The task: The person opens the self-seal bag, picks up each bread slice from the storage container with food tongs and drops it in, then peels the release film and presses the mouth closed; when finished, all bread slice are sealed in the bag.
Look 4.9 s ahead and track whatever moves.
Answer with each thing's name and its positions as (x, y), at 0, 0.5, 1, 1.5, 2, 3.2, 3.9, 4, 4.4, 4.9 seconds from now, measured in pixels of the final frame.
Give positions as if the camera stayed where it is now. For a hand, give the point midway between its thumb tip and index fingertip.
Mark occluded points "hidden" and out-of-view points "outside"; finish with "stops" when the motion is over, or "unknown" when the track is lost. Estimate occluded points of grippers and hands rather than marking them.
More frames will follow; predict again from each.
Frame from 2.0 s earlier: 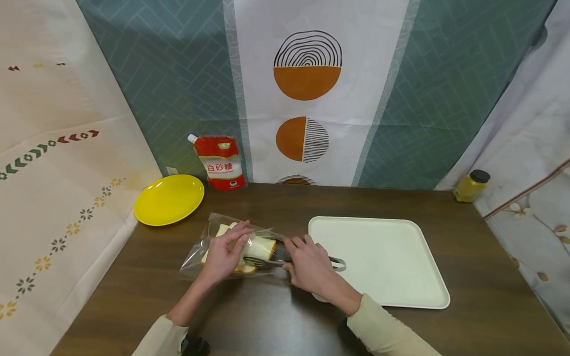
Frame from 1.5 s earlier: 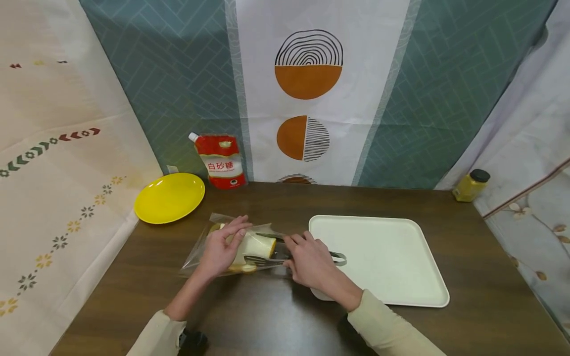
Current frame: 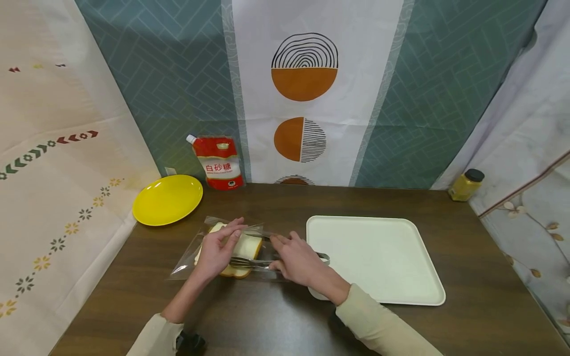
metal food tongs: (274, 253) (272, 253) (270, 255) (272, 256) (289, 255) (375, 266) (443, 275) (459, 276) (481, 284) (483, 289)
clear self-seal plastic bag: (225, 250) (226, 251) (228, 252) (234, 253) (237, 253) (244, 253) stops
right hand: (265, 252) (265, 254) (263, 255) (266, 254) (281, 258) (368, 263) (444, 268) (457, 269) (480, 279) (485, 288)

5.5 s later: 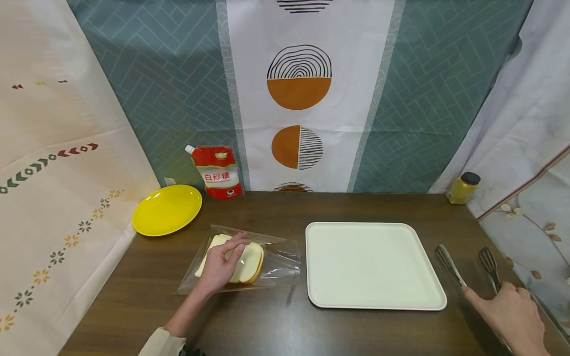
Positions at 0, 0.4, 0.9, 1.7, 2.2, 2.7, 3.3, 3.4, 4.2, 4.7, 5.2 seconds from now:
left hand: (246, 244) (245, 245) (245, 245) (245, 245) (245, 245) (247, 247) (246, 247) (246, 247) (249, 245) (270, 231) (281, 240)
right hand: (486, 294) (481, 294) (477, 292) (476, 293) (478, 286) (365, 291) (262, 298) (261, 290) stops

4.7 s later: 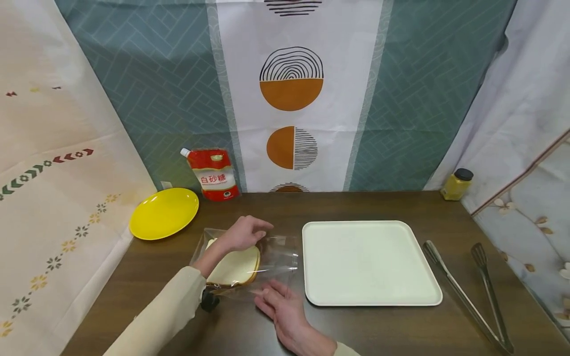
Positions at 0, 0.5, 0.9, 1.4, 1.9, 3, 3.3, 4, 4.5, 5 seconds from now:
clear self-seal plastic bag: (242, 264) (245, 262) (246, 263) (245, 263) (245, 259) (244, 247) (248, 226) (256, 235) (273, 257) (302, 306)
white bread slice: (235, 264) (235, 264) (235, 264) (238, 261) (232, 258) (236, 261) (249, 240) (260, 256) (279, 290) (302, 343)
white bread slice: (225, 264) hidden hidden hidden (236, 256) (240, 247) (246, 227) (256, 243) (274, 274) (299, 324)
thin clear release film strip: hidden hidden hidden hidden hidden (253, 207) (252, 198) (244, 193) (268, 213) (297, 254)
left hand: (266, 231) (277, 240) (276, 242) (271, 234) (258, 215) (208, 204) (198, 203) (200, 221) (216, 246) (240, 286)
right hand: (264, 288) (262, 288) (261, 292) (262, 291) (268, 277) (285, 231) (287, 201) (299, 194) (321, 229) (366, 277)

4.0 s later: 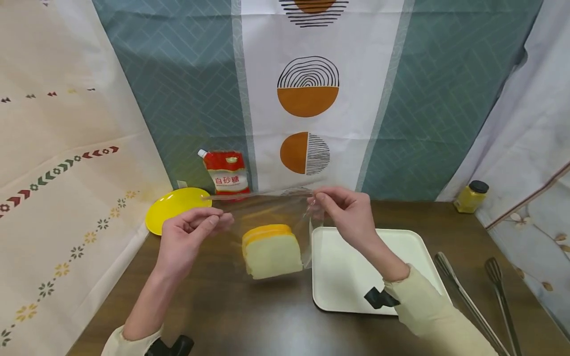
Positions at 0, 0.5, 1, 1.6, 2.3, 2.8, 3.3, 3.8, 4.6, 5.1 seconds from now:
clear self-seal plastic bag: (270, 234) (286, 257) (312, 305) (333, 325) (337, 324) stops
white bread slice: (273, 255) (291, 288) (313, 340) (332, 354) stops
white bread slice: (269, 242) (286, 273) (309, 322) (329, 337) (328, 334) (321, 335) (322, 334) stops
thin clear release film strip: (260, 194) (282, 214) (309, 254) (334, 275) (342, 274) (342, 272) (348, 273) (363, 282) (353, 273) (351, 272)
left hand: (217, 218) (231, 242) (253, 282) (278, 301) (285, 291) (285, 287) (288, 290) (293, 300) stops
right hand: (312, 197) (333, 231) (377, 281) (399, 299) (346, 300) (285, 281) (283, 284) (290, 294) (285, 292) (291, 286)

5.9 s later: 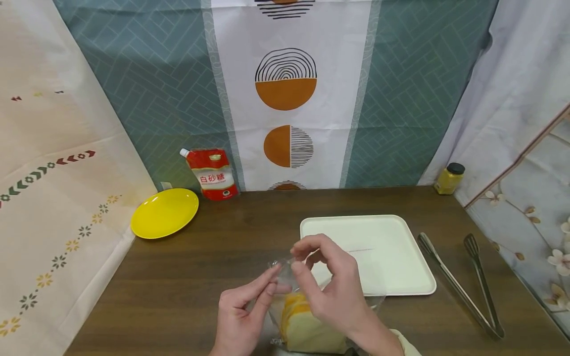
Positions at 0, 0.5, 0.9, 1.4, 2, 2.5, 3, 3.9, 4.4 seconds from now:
thin clear release film strip: (332, 253) (328, 253) (315, 255) (331, 248) (367, 241) (395, 237) (426, 237) (429, 265) (430, 278)
right hand: (291, 255) (295, 254) (323, 237) (359, 226) (410, 215) (445, 212) (487, 218) unknown

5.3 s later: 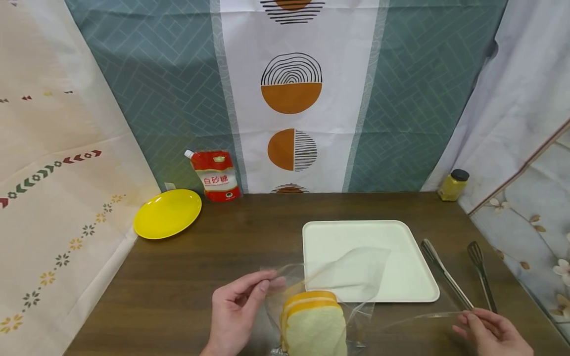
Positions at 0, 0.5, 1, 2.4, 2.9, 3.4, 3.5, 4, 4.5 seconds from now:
thin clear release film strip: (425, 316) (418, 323) (413, 328) stops
left hand: (270, 280) (269, 280) (271, 282) (261, 276) (260, 269) (260, 264) stops
right hand: (470, 312) (470, 320) (435, 305) (376, 269) (374, 262) stops

